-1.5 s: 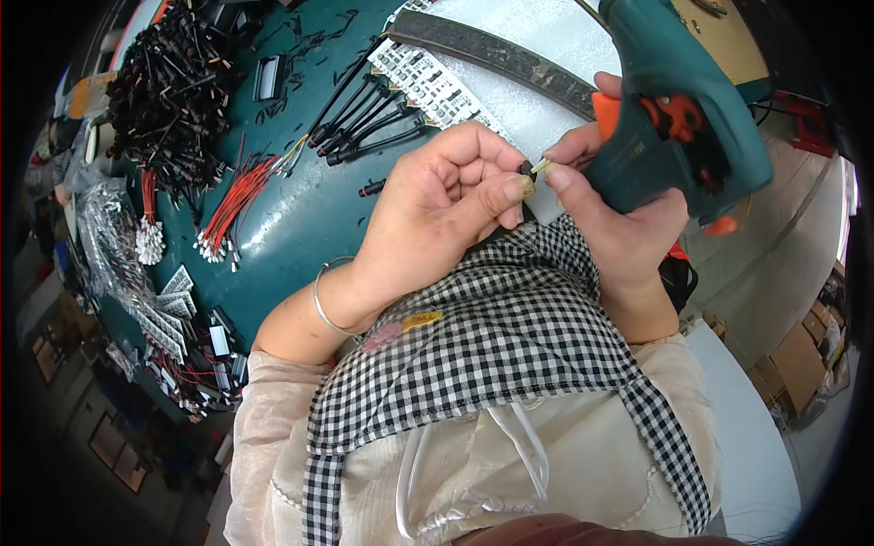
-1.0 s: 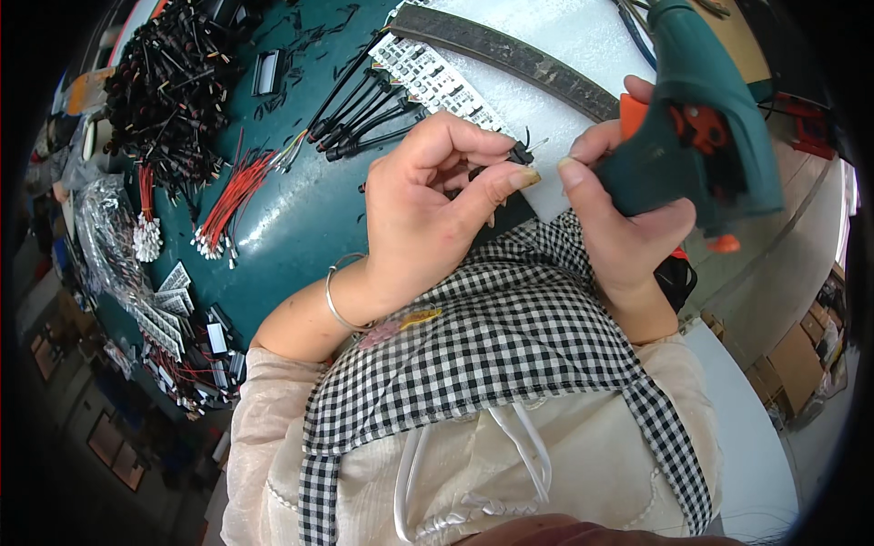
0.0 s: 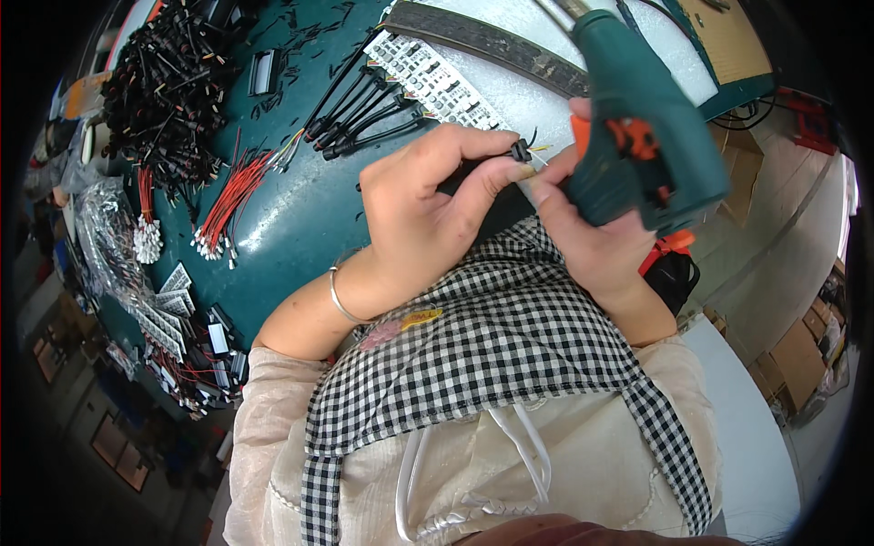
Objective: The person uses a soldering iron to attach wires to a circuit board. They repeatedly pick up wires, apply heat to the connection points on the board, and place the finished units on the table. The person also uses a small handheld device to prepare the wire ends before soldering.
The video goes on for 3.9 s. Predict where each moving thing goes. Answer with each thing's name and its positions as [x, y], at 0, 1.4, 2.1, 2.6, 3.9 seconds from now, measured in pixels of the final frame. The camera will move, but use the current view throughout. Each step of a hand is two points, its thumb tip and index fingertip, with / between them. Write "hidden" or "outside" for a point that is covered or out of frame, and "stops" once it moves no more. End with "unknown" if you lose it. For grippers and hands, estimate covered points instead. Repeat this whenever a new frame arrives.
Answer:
green soldering gun with orange trigger: [631, 102] [672, 207] [656, 200] [694, 191] [659, 214]
short black connector cable: [467, 167] [403, 159] stops
left hand: [508, 163]/[500, 142] [448, 164]/[441, 146] [448, 162]/[444, 142] [448, 161]/[444, 142] [453, 166]/[451, 152]
right hand: [545, 181]/[575, 107] [642, 286]/[651, 210] [622, 287]/[644, 219] [666, 284]/[673, 194] [625, 299]/[650, 225]

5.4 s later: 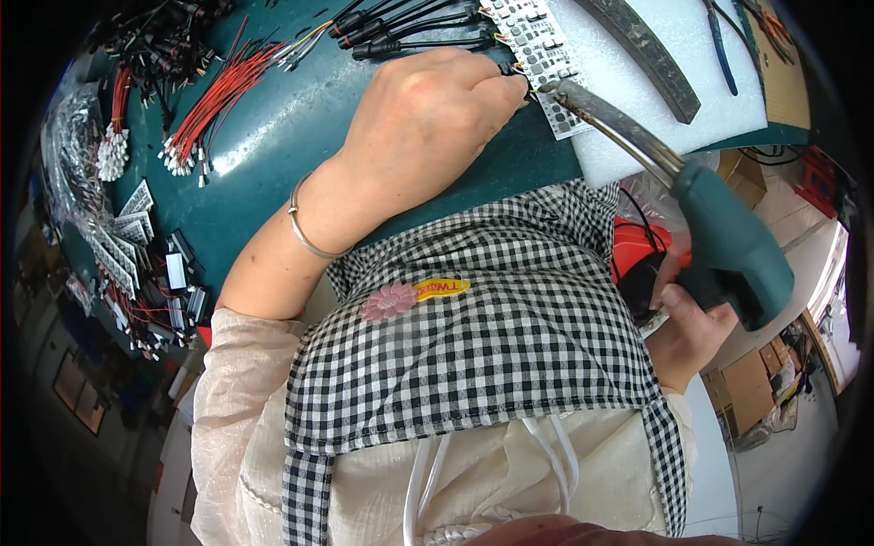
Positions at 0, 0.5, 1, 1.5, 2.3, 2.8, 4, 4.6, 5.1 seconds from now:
green soldering gun with orange trigger: [710, 216] [741, 214] [743, 218] [746, 217] [721, 235] [699, 225] [741, 226] [738, 232] [715, 234]
short black connector cable: [453, 82] [453, 82] [471, 88] [482, 98] [487, 100] [492, 104] [494, 97] stops
left hand: [507, 106]/[509, 90] [507, 108]/[510, 92] [523, 103]/[526, 76] [530, 99]/[528, 71] [537, 92]/[526, 75] [544, 94]/[540, 77] [541, 91]/[545, 81] [538, 99]/[557, 84] [537, 97]/[547, 85]
right hand: [671, 288]/[704, 218] [695, 296]/[713, 210] [697, 295]/[714, 212] [702, 293]/[716, 210] [670, 302]/[692, 235] [649, 286]/[675, 242] [694, 293]/[715, 219] [690, 298]/[708, 228] [668, 296]/[692, 235]

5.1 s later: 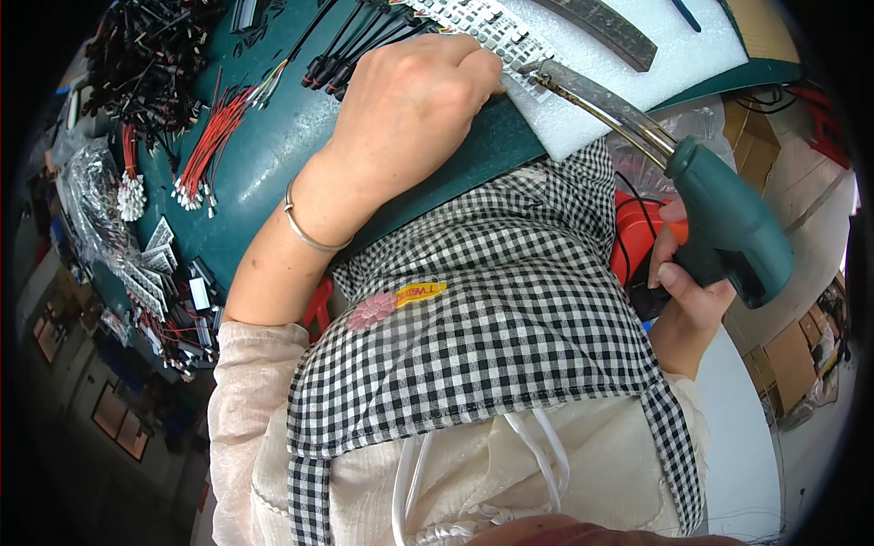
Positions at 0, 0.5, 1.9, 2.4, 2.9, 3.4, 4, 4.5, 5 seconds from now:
green soldering gun with orange trigger: [707, 188] [739, 182] [704, 191] [702, 190] [732, 186] [735, 182] [715, 189] [693, 187] [691, 186]
short black connector cable: [437, 93] [441, 87] [455, 96] [460, 103] [461, 101] [458, 98] [465, 98] [463, 102] [465, 106]
left hand: [485, 83]/[488, 69] [491, 77]/[500, 64] [507, 79]/[504, 71] [509, 72]/[505, 61] [503, 75]/[494, 64] [504, 72]/[495, 61] [510, 70]/[500, 63] stops
right hand: [664, 266]/[684, 194] [686, 262]/[700, 189] [653, 260]/[675, 210] [653, 255]/[675, 196] [681, 258]/[691, 191] [687, 255]/[696, 187] [668, 255]/[681, 200] [645, 253]/[661, 196] [642, 250]/[658, 205]

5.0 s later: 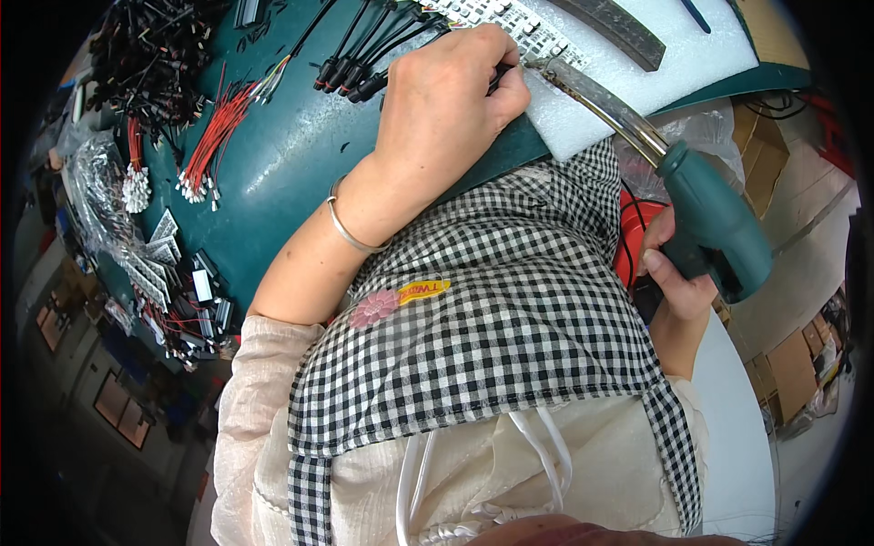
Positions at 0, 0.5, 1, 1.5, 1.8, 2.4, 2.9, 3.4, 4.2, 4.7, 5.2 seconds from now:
green soldering gun with orange trigger: [696, 191] [750, 194] [748, 133] [717, 64] [691, 49] [652, 44] [697, 72] [723, 79] [662, 26] [689, 31] [673, 28]
short black connector cable: hidden hidden hidden hidden hidden hidden hidden [162, 9] [462, 112] [483, 127] [469, 148]
left hand: [517, 73]/[507, 65] [516, 72]/[506, 65] [513, 70]/[507, 61] [514, 73]/[510, 62] [514, 75]/[510, 64] [475, 98]/[467, 84] [320, 48]/[306, 39] [166, 10]/[153, 7] [430, 124]/[431, 80] [519, 135]/[516, 101] [532, 159]/[515, 116]
right hand: [645, 254]/[662, 210] [687, 263]/[700, 181] [685, 221]/[689, 118] [621, 142]/[642, 34] [602, 137]/[621, 30] [580, 134]/[575, 86] [614, 140]/[637, 59] [651, 153]/[689, 75] [538, 132]/[589, 27] [557, 119]/[608, 29] [545, 135]/[590, 33]

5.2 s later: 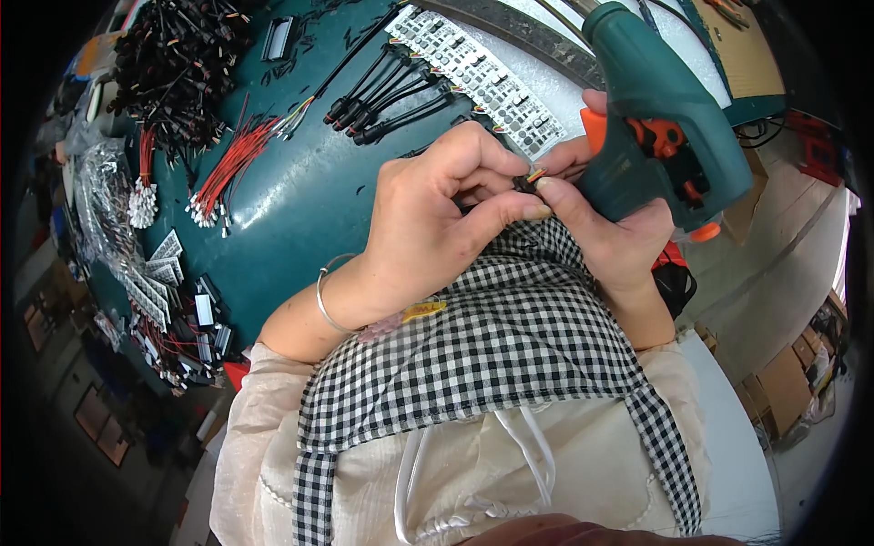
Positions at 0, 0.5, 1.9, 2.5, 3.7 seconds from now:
short black connector cable: [475, 198] [472, 190] [503, 190] [511, 186] [483, 191]
left hand: [527, 208]/[514, 170] [526, 195]/[508, 161] [528, 196]/[522, 148] [529, 187]/[529, 158] [522, 181]/[523, 173]
right hand: [539, 187]/[579, 96] [542, 177]/[571, 95] [551, 177]/[584, 92] stops

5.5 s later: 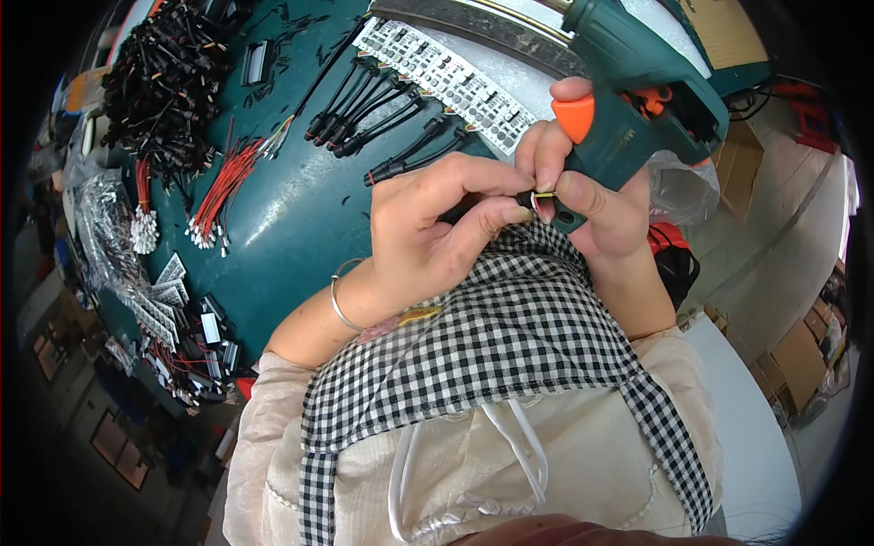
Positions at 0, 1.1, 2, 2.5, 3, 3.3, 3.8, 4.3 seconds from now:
green soldering gun with orange trigger: [631, 68] [717, 168] [684, 207] [672, 205] [708, 200] [703, 210] [693, 218] [684, 217]
short black connector cable: [462, 207] [433, 167] [436, 165] [435, 165] [434, 165] [436, 164] [435, 161] [439, 167]
left hand: [517, 203]/[517, 184] [474, 163]/[477, 147] [472, 160]/[474, 143] [477, 157]/[476, 142] stops
right hand: [570, 185]/[552, 77] [668, 253]/[678, 170] [648, 283]/[660, 224] [634, 280]/[650, 224] [670, 290]/[671, 207] [666, 292]/[668, 212] [652, 296]/[661, 228] [647, 289]/[662, 234]

